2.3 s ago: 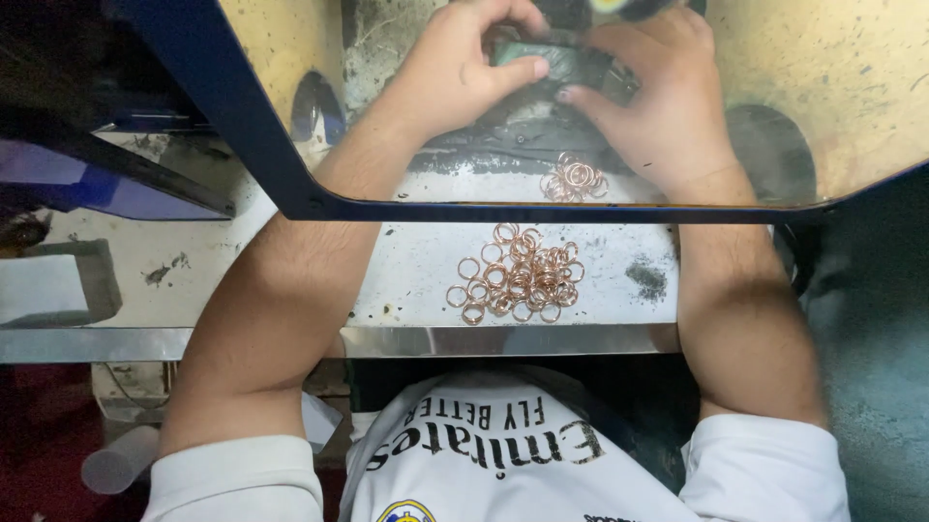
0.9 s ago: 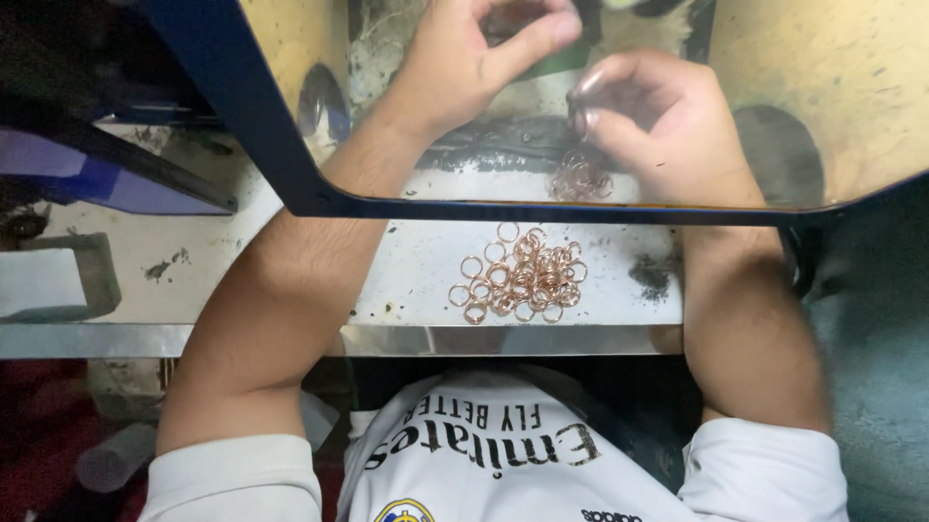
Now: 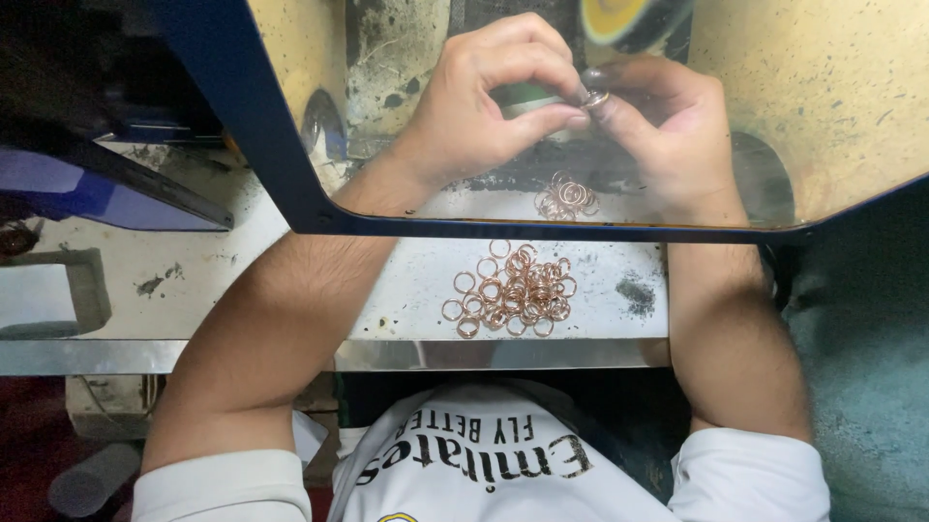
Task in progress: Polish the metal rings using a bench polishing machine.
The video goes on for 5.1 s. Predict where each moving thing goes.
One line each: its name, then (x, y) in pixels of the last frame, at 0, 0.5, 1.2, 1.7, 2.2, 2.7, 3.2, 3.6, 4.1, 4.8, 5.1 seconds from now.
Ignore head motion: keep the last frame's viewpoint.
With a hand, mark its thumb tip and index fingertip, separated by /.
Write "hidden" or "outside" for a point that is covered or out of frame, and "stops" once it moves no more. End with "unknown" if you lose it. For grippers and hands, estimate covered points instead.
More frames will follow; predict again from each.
rose-gold metal ring: (595, 100) (592, 103) (599, 88) (594, 52) (585, 47) (603, 56) (583, 39) (586, 42) (604, 59) (578, 33) (590, 56)
left hand: (596, 114)/(578, 100) (594, 108)/(575, 107) (594, 101)/(580, 97) (589, 59)/(593, 73) (578, 56)/(583, 63) (592, 64)/(589, 57) (575, 51)/(578, 49) (579, 53)/(584, 47) (589, 67)/(591, 59) (575, 50)/(582, 52) (575, 60)/(586, 60)
right hand: (593, 102)/(598, 75) (607, 93)/(598, 85) (599, 95)/(608, 80) (604, 56)/(603, 70) (596, 56)/(602, 80) (604, 58)/(600, 77) (592, 48)/(585, 58) (595, 48)/(595, 68) (604, 68)/(609, 72) (589, 63)/(590, 64) (589, 72)/(596, 70)

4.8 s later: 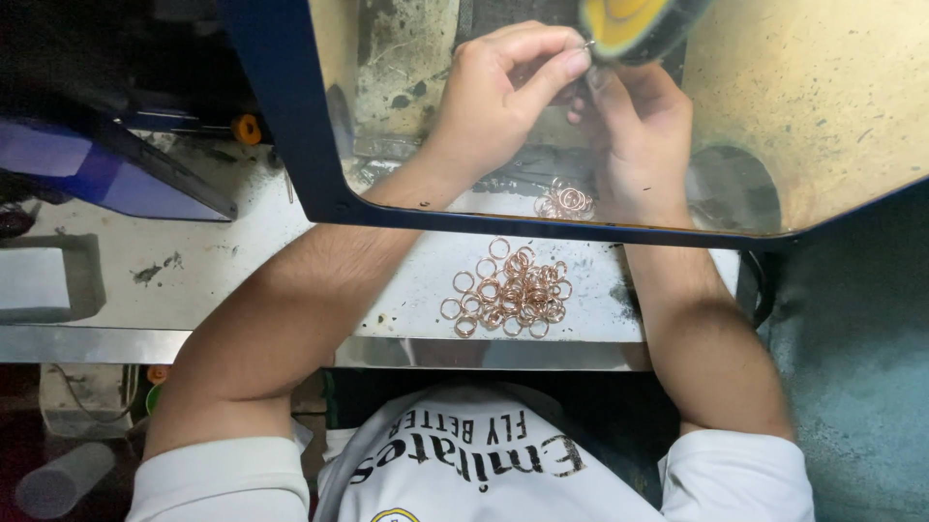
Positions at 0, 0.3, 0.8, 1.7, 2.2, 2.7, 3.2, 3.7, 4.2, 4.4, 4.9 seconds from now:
rose-gold metal ring: (588, 45) (599, 67) (605, 62) (608, 82) (611, 103) (590, 48) (607, 70) (583, 67) (580, 66) (582, 66) (570, 71)
left hand: (586, 60)/(592, 62) (587, 69)/(597, 69) (598, 64)/(610, 84) (599, 79)/(608, 80) (603, 103)/(605, 87) (590, 60)/(591, 59) (585, 81)/(579, 87) (468, 284)/(409, 282) (333, 255)/(295, 274) (330, 242)/(289, 264) (502, 208)/(488, 209)
right hand: (597, 73)/(597, 74) (598, 82)/(604, 80) (601, 73)/(618, 80) (598, 93)/(612, 94) (608, 106)/(619, 106) (598, 67)/(589, 60) (605, 73)/(615, 80) (581, 66)/(602, 75) (583, 76)/(600, 83) (585, 75)/(602, 80) (569, 70)/(587, 77)

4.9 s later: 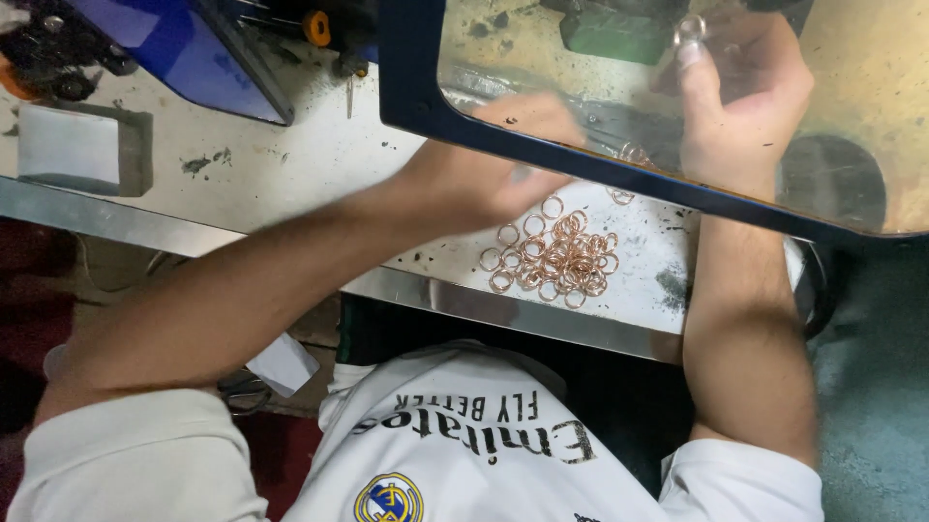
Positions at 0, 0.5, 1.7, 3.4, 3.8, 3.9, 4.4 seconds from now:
rose-gold metal ring: (690, 30) (706, 29) (737, 6) outside (739, 4) (751, 11) (749, 2)
left hand: (586, 168)/(568, 167) (699, 28)/(705, 17) (718, 30)/(732, 9) (719, 36)/outside (717, 44)/(728, 4) (718, 41)/(737, 3) (720, 37)/outside
right hand: (689, 29)/(707, 40) (703, 39)/(720, 33) (716, 32)/(732, 22) (741, 19)/(749, 15) (742, 22)/(743, 18) (739, 22)/(747, 14) (744, 16)/(748, 8)

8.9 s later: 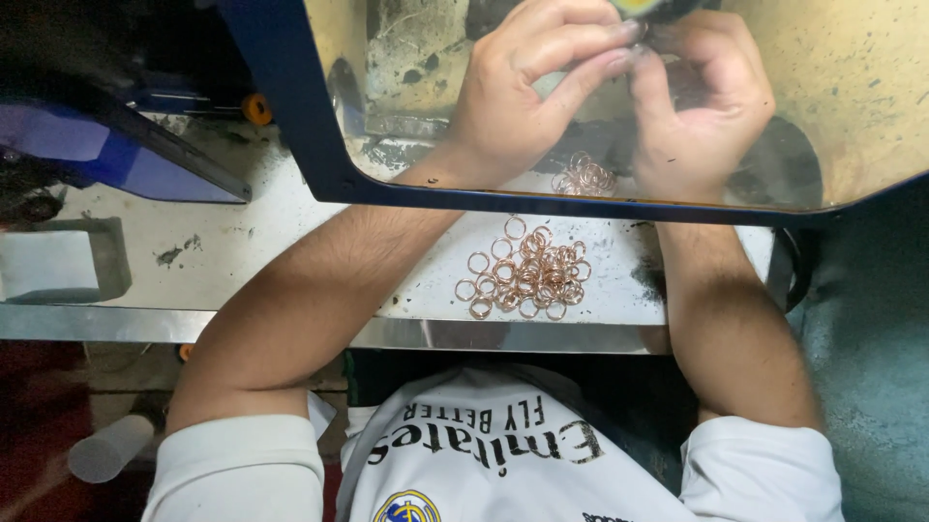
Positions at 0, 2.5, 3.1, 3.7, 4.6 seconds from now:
rose-gold metal ring: (515, 228) (561, 126) (610, 82) (616, 63) (626, 27)
left hand: (622, 55)/(632, 34) (601, 50)/(580, 44) (609, 100)/(603, 73) (611, 84)/(608, 61) (624, 25)/(619, 49)
right hand: (637, 39)/(648, 41) (573, 107)/(576, 103) (621, 84)/(657, 68) (622, 68)/(626, 63) (642, 26)/(633, 40)

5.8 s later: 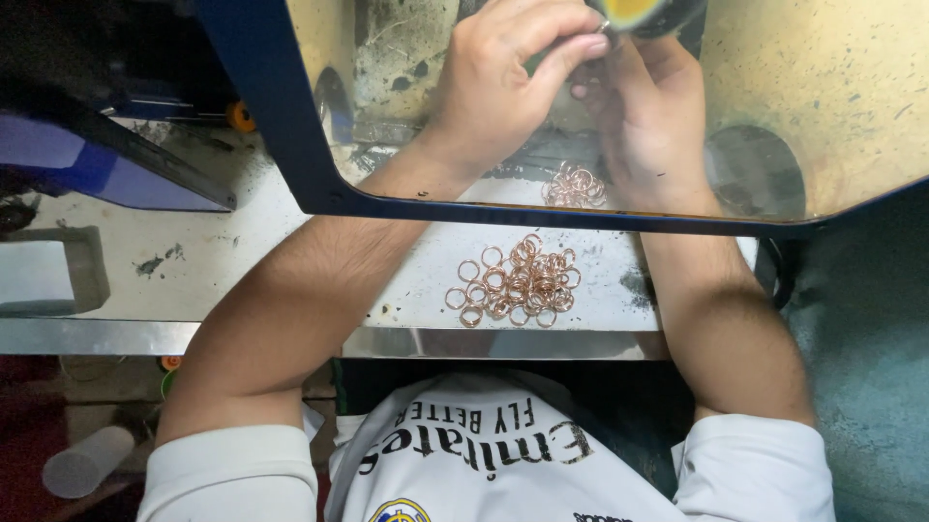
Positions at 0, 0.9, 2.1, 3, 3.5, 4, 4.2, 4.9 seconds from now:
rose-gold metal ring: (604, 26) (601, 18) (615, 38) (633, 78) (617, 63) (608, 40) (614, 40) (630, 78)
left hand: (601, 41)/(595, 30) (601, 33)/(602, 40) (613, 50)/(600, 44) (618, 84)/(618, 73) (613, 84)/(607, 68) (604, 44)/(599, 35) (609, 45)/(600, 39) (617, 90)/(617, 83)
right hand: (610, 35)/(600, 22) (611, 35)/(606, 35) (617, 41)/(607, 45) (629, 81)/(640, 69) (608, 59)/(599, 66) (610, 27)/(594, 25) (605, 31)/(591, 36) (628, 73)/(632, 67)

